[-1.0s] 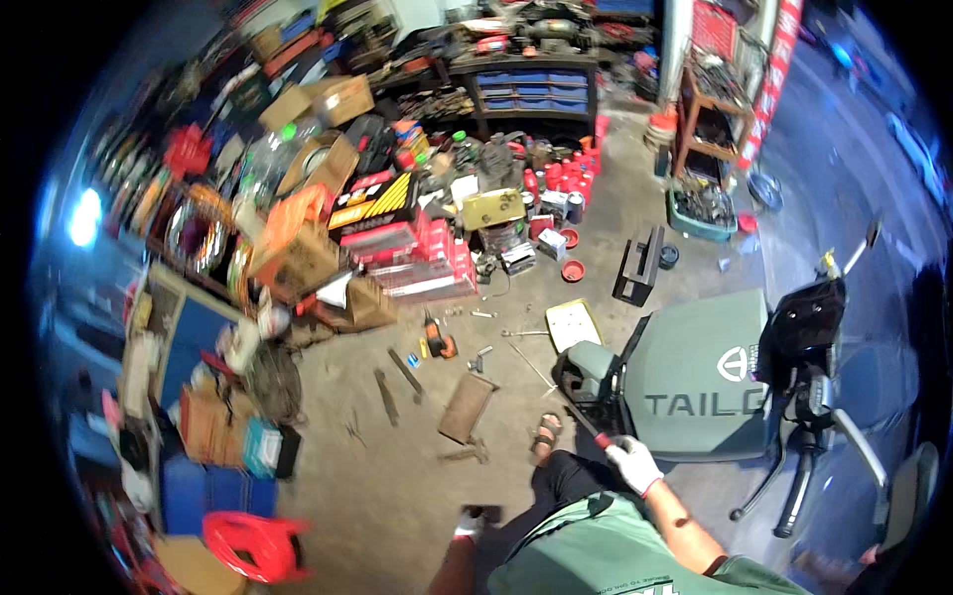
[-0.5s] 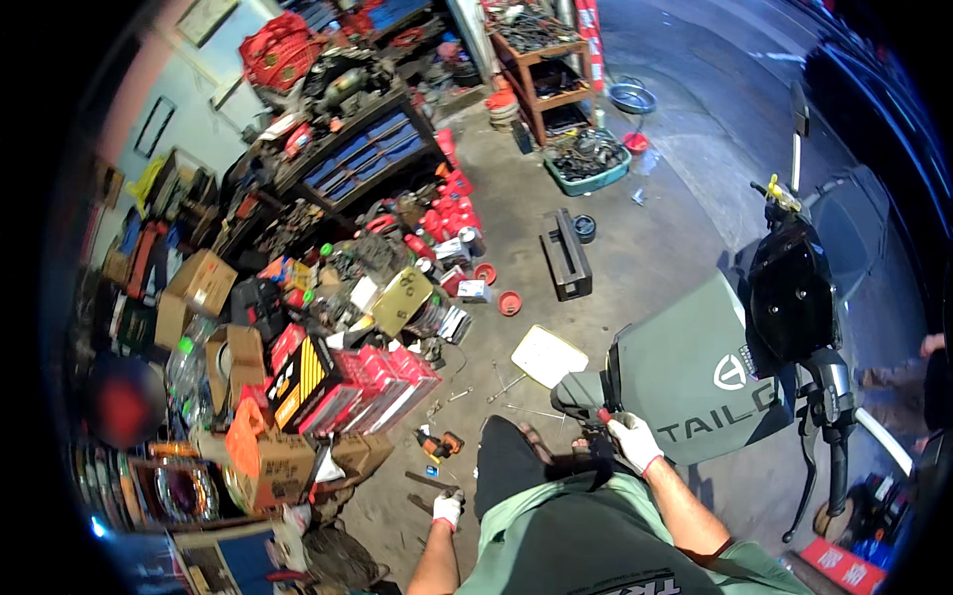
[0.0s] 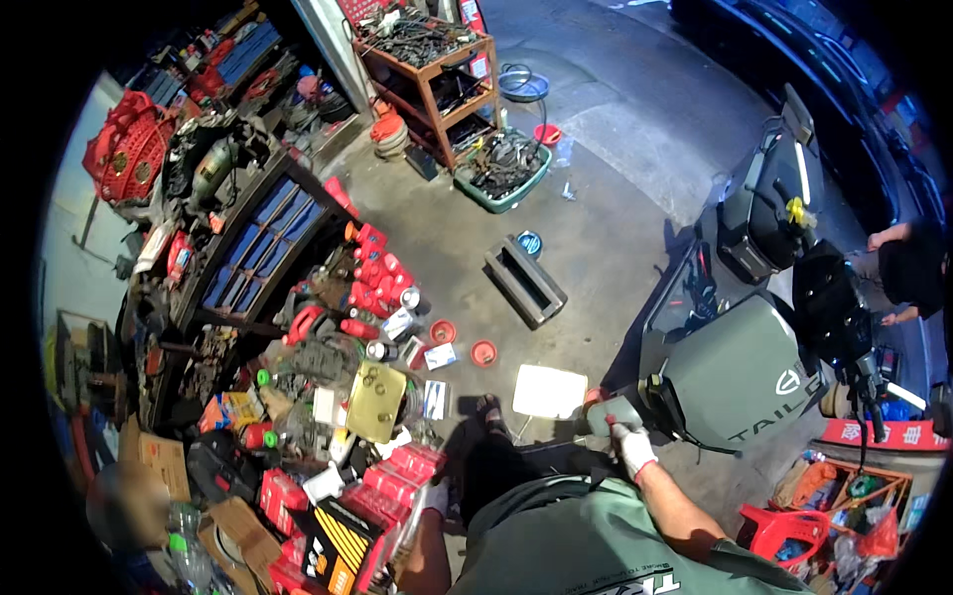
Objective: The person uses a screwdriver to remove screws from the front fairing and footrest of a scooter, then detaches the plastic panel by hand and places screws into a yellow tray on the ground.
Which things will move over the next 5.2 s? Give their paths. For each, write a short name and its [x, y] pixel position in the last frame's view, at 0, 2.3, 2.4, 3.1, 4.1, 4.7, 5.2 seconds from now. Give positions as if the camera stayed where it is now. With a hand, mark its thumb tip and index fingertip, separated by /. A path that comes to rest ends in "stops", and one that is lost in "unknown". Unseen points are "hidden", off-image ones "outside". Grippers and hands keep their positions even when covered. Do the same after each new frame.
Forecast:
long red-handled screwdriver: [594, 397] [649, 235] [637, 231] hidden [666, 239] [707, 314] [702, 318]
small dark stool: [524, 281] [524, 281] [524, 281] [524, 281] [524, 281] [522, 289] [481, 293]
left hand: [449, 479]/[450, 479] [767, 202]/[755, 209] [767, 197]/[753, 203] [783, 244]/[757, 270] [667, 258]/[664, 261] [704, 314]/[714, 320] [700, 320]/[705, 320]
right hand: [615, 425]/[611, 428] [638, 224]/[626, 232] [624, 218]/[613, 226] [557, 239]/[549, 240] [632, 212]/[626, 222] [538, 271]/[522, 282] [487, 276]/[468, 285]

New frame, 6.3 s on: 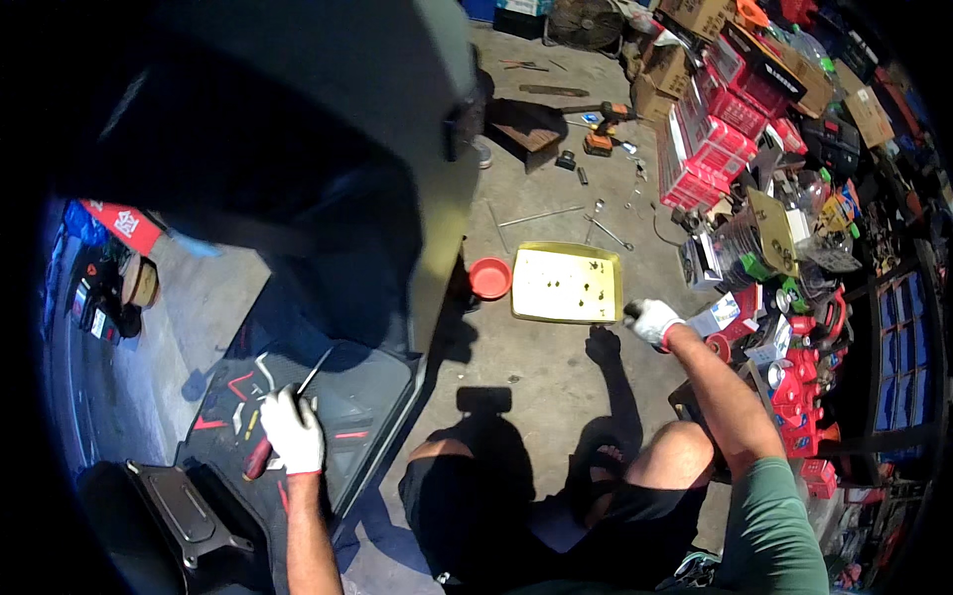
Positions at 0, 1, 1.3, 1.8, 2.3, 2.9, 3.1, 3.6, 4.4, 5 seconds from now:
long red-handled screwdriver: [287, 412] [270, 438] [268, 443] [268, 438] [277, 434] [291, 420] [295, 423] [342, 472] [351, 482] [365, 456]
left hand: [301, 401]/[291, 388] [266, 443]/[259, 434] [265, 446]/[260, 439] [264, 444]/[257, 437] [275, 441]/[268, 434] [290, 432]/[283, 430] [294, 432]/[287, 430] [333, 493]/[333, 484] [344, 503]/[344, 492] [336, 511]/[325, 497]
right hand: [624, 318]/[627, 313] [541, 292]/[538, 286] [554, 299]/[553, 299] [598, 272]/[599, 266] [597, 277]/[601, 277] [560, 283]/[554, 280] [491, 344]/[486, 339] [396, 378]/[392, 376] [394, 381]/[388, 378] [425, 351]/[414, 351]

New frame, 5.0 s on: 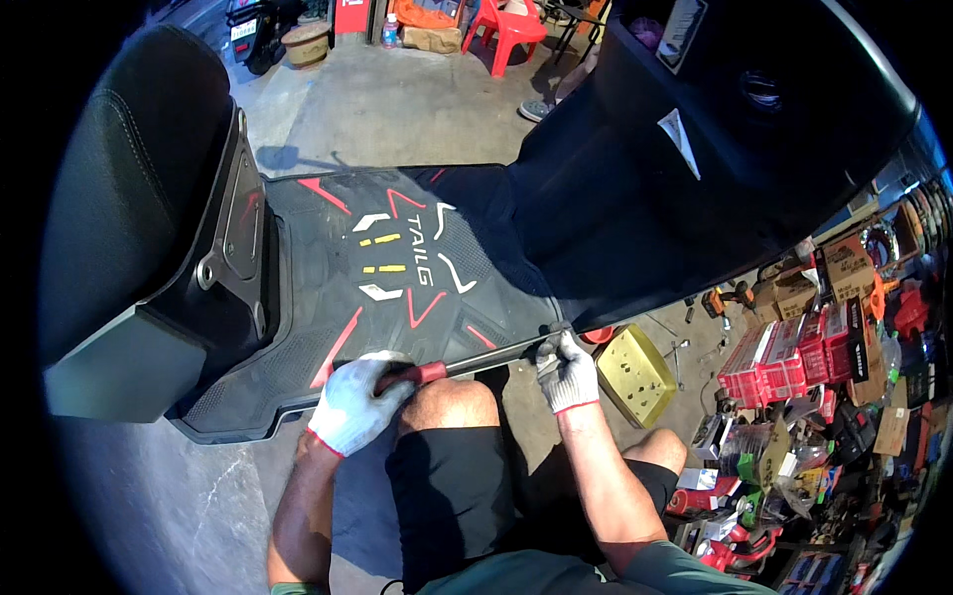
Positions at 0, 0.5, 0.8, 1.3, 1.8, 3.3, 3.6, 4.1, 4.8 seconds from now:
long red-handled screwdriver: [462, 364] [473, 360] [476, 360] [477, 349] [475, 352] [475, 349] stops
left hand: [405, 388]/[402, 366] [428, 379]/[417, 357] [432, 381]/[421, 357] [427, 364]/[417, 334] [406, 364]/[401, 347] [413, 373]/[407, 341] [408, 366]/[400, 342] [413, 364]/[404, 340] [399, 347]/[400, 348]
right hand: [567, 333]/[560, 325] [568, 333]/[561, 322] [568, 334]/[563, 323] [533, 333]/[524, 332] [536, 333]/[530, 331] [551, 329]/[537, 326] [551, 330]/[540, 324] [556, 325]/[541, 324] [553, 338]/[540, 335]

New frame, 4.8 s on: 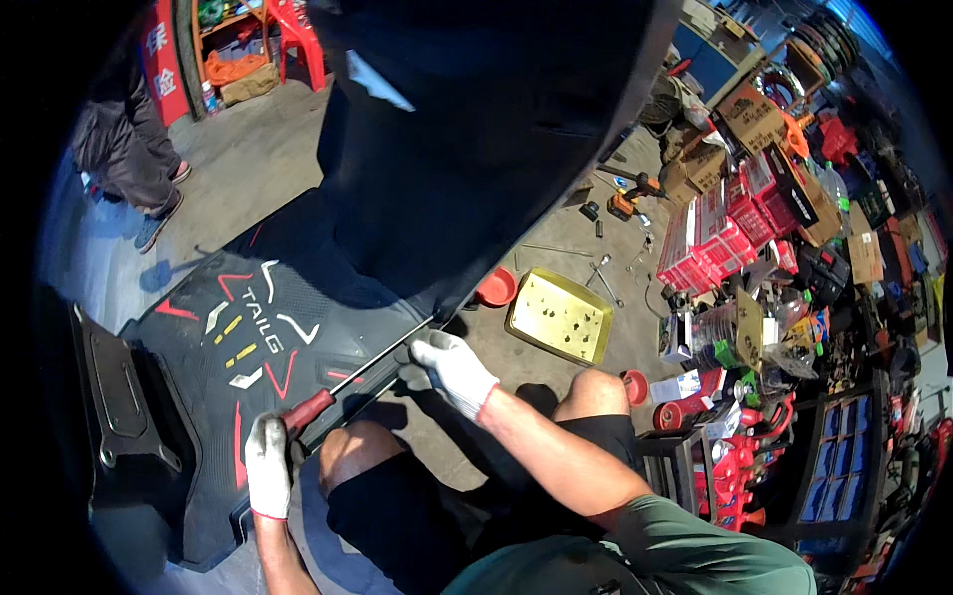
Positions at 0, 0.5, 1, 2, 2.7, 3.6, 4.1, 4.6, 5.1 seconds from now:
long red-handled screwdriver: [343, 385] [317, 391] [299, 399] [302, 399] [313, 387] [338, 409] [323, 337] [308, 293] [320, 272]
left hand: [278, 424]/[285, 421] [243, 419]/[254, 420] [247, 426]/[261, 421] [251, 426]/[253, 426] [247, 435]/[256, 432] [253, 454]/[263, 448] [223, 428]/[227, 406] [189, 407]/[187, 381] [193, 390]/[187, 363]
right hand: [414, 342]/[404, 343] [618, 329]/[613, 325] [590, 336]/[592, 331] [597, 316]/[604, 313] [525, 303]/[518, 291] [497, 279]/[487, 269] [537, 175]/[516, 147] [503, 148]/[467, 136] [506, 144]/[468, 134]

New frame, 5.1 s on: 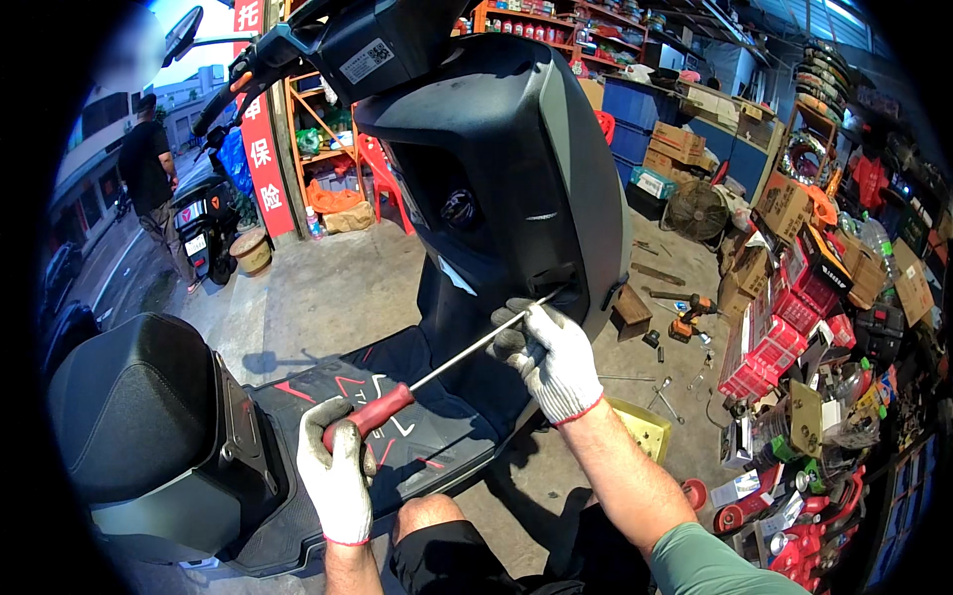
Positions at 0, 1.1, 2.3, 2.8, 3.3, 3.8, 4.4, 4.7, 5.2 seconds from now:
long red-handled screwdriver: [432, 375] [427, 360] [425, 358] [430, 357] [427, 360] [426, 352] stops
left hand: [346, 419]/[341, 407] [326, 419]/[319, 395] [343, 414]/[336, 387] [349, 411]/[341, 384] [343, 416]/[349, 393] [343, 414]/[338, 381] [335, 405]/[346, 392] [339, 397]/[343, 385] [342, 401]/[336, 370]
right hand: [534, 309]/[514, 304] [497, 320]/[481, 316] [510, 310]/[496, 306] [490, 321]/[473, 319] [495, 314]/[477, 317] [497, 312]/[482, 309] [503, 308]/[487, 309] [508, 303]/[491, 305] [508, 303]/[493, 303]

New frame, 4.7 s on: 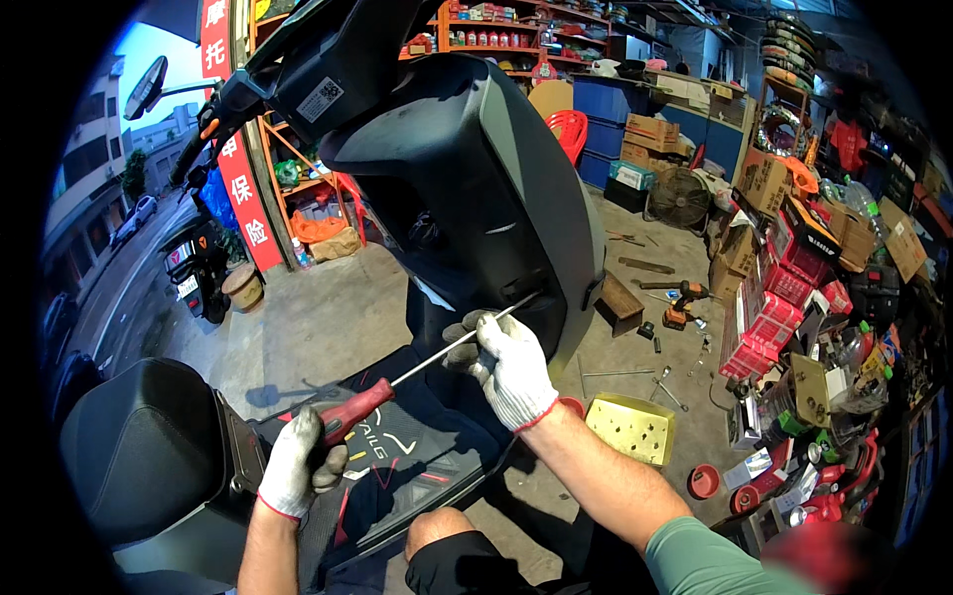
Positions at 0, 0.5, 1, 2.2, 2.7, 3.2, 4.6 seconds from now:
long red-handled screwdriver: [412, 372] [409, 368] [406, 362] [405, 362] [410, 360] [407, 356] [406, 348]
left hand: [334, 421]/[338, 411] [337, 425]/[328, 397] [332, 420]/[326, 394] [326, 402]/[328, 389] [329, 398]/[345, 386] [322, 390]/[337, 387] [330, 404]/[331, 359]
right hand: [485, 315]/[469, 319] [485, 315]/[471, 317] [489, 311]/[472, 315] [482, 313]/[461, 317] [497, 320]/[478, 326] [594, 183]/[569, 193] [597, 201]/[584, 199]

